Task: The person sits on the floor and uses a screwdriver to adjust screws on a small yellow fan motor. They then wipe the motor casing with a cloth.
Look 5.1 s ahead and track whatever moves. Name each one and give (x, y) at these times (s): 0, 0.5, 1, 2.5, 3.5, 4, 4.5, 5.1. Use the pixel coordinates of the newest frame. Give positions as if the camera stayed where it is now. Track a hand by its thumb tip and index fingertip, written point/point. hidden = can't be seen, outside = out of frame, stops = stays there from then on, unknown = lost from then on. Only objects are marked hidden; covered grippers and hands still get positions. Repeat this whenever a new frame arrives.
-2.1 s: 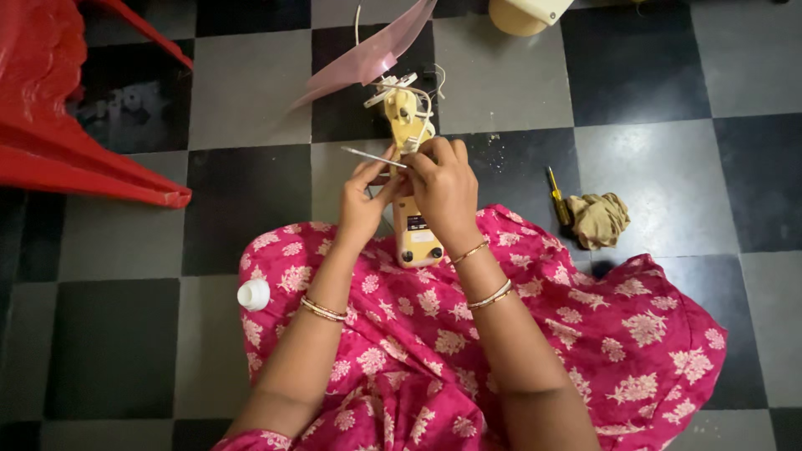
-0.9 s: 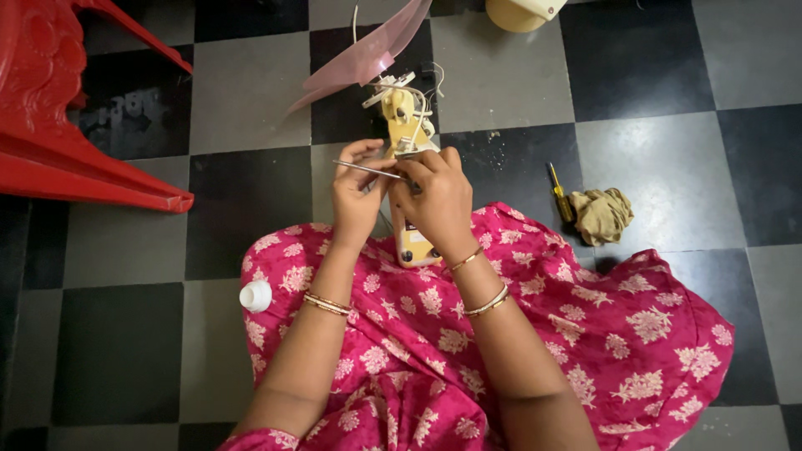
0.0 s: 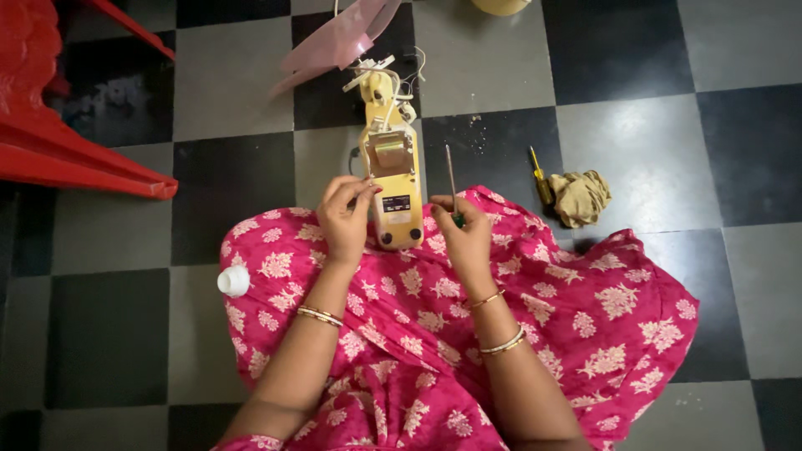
green-handled screwdriver: (455, 207) (447, 210) (389, 181) (397, 185) (406, 175) (409, 185) (394, 246) (398, 235)
right hand: (436, 211)/(434, 201) (430, 214)/(427, 206) (385, 183)/(386, 173) (384, 182)/(385, 180) (390, 180)/(394, 177) (395, 191)/(399, 168) (403, 260)/(398, 242) (406, 248)/(401, 230)

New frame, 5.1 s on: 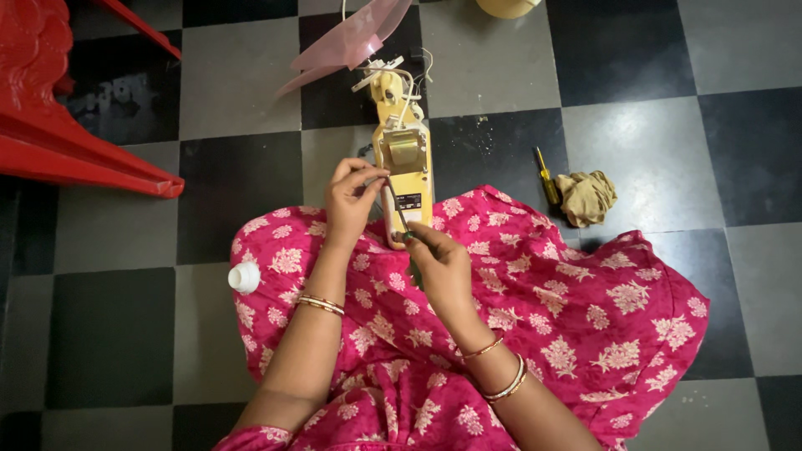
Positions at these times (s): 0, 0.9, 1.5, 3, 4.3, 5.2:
green-handled screwdriver: (406, 231) (406, 203) (422, 216) (413, 211) (419, 215) (405, 210)
left hand: (383, 180)/(386, 170) (383, 180)/(387, 168) (383, 180)/(368, 159) (387, 179)/(393, 171) stops
right hand: (414, 243)/(409, 225) (423, 230)/(418, 214) (431, 231)/(422, 236) (427, 246)/(414, 227) (421, 230)/(432, 218) (422, 249)/(410, 241)

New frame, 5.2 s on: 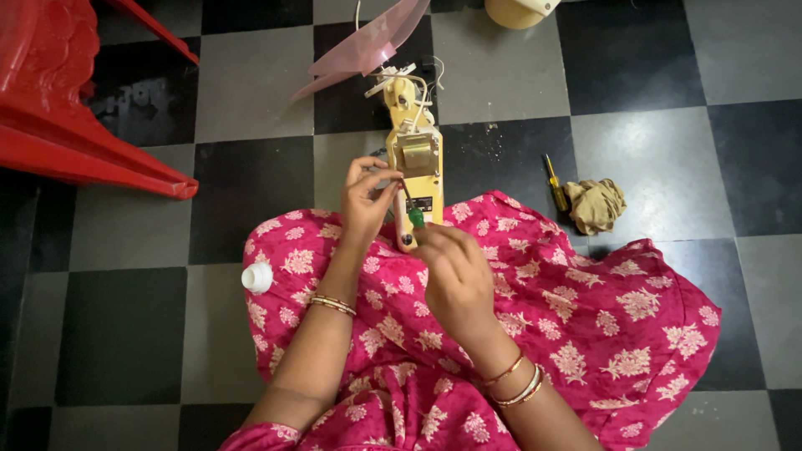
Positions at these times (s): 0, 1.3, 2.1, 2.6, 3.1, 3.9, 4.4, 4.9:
left hand: (398, 183)/(401, 174) (395, 183)/(390, 162) (384, 178)/(384, 155) (405, 193)/(387, 163) (407, 197)/(392, 161) stops
right hand: (431, 253)/(420, 245) (449, 252)/(437, 222) (436, 240)/(449, 245) (436, 234)/(436, 216) (423, 253)/(420, 231) (438, 244)/(446, 223) (443, 241)/(434, 216) (436, 241)/(440, 224)

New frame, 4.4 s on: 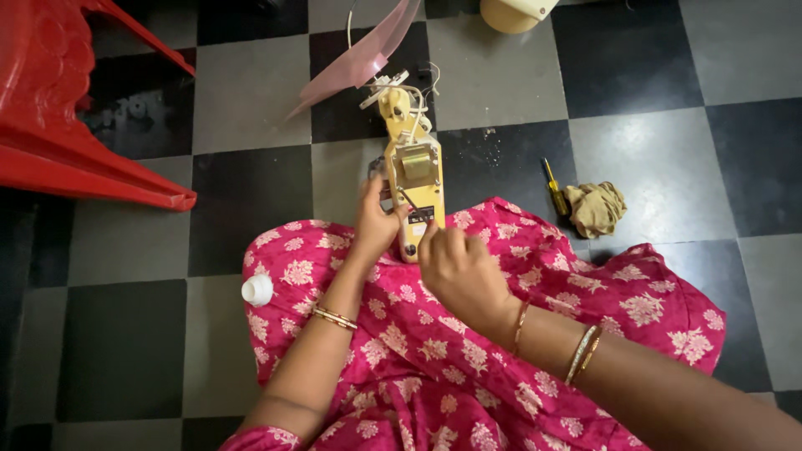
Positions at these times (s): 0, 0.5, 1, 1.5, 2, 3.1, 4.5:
green-handled screwdriver: (426, 220) (420, 227) (425, 238) (426, 247) (462, 240) (461, 237) (499, 219)
left hand: (407, 205)/(388, 167) (404, 207)/(390, 166) (405, 207)/(390, 166) (399, 204)/(383, 162) (418, 184)/(375, 153) (416, 180)/(377, 151) (418, 185)/(420, 181)
right hand: (444, 250)/(435, 225) (437, 250)/(441, 233) (433, 246)/(420, 259) (435, 244)/(412, 255) (463, 258)/(463, 234) (465, 253)/(466, 227) (504, 231)/(509, 218)

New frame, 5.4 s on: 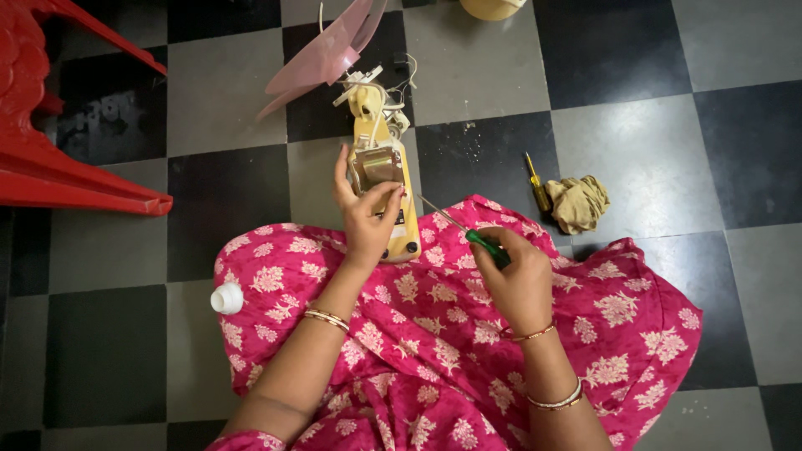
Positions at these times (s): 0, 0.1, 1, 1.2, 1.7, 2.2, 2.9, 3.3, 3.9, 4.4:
green-handled screwdriver: (470, 234) (467, 234) (469, 229) (470, 227) (447, 227) (467, 240) (447, 189) (438, 192) stops
left hand: (400, 193)/(398, 190) (402, 191)/(397, 190) (409, 189)/(412, 183) (403, 183)/(407, 179) (378, 207)/(382, 198) (416, 237)/(417, 202) (388, 198)/(354, 168) (398, 193)/(372, 166) (397, 192)/(373, 160) (392, 187)/(372, 158)
right hand: (476, 245)/(482, 232) (475, 245)/(481, 231) (475, 240)/(484, 222) (476, 238)/(484, 223) (442, 255)/(441, 224) (427, 245)/(424, 240) (425, 191)/(420, 197) (421, 193)/(418, 197) (418, 189)/(418, 192) (417, 188)/(422, 188)

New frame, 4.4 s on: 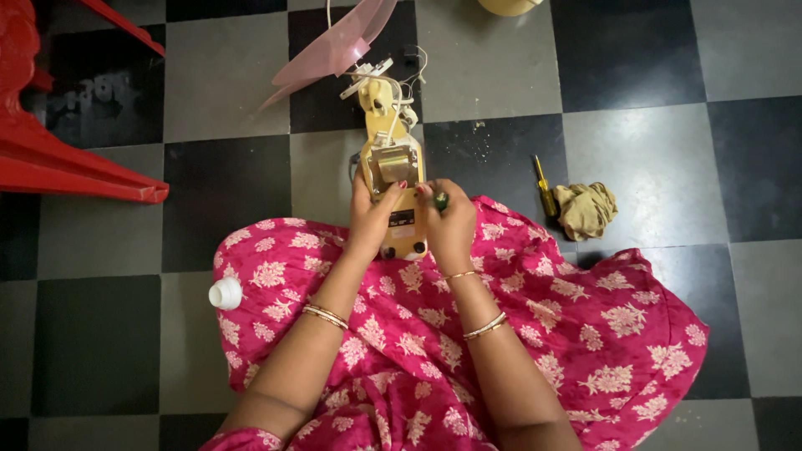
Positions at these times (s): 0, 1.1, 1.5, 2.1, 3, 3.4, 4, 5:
green-handled screwdriver: (440, 194) (457, 185) (457, 183) (452, 260) (448, 248) (442, 238) (446, 234) (446, 228)
left hand: (396, 184)/(376, 154) (413, 193)/(416, 182) (413, 192)/(413, 184) (413, 191)/(410, 186) (411, 193)/(412, 187) (410, 193)/(412, 186) (409, 193)/(387, 176) (421, 204)/(342, 156)
right hand: (423, 186)/(427, 186) (422, 188)/(431, 185) (421, 187)/(434, 182) (455, 273)/(459, 254) (446, 261)/(442, 242) (441, 250)/(451, 242) (445, 246)/(460, 229) (465, 260)/(458, 229)

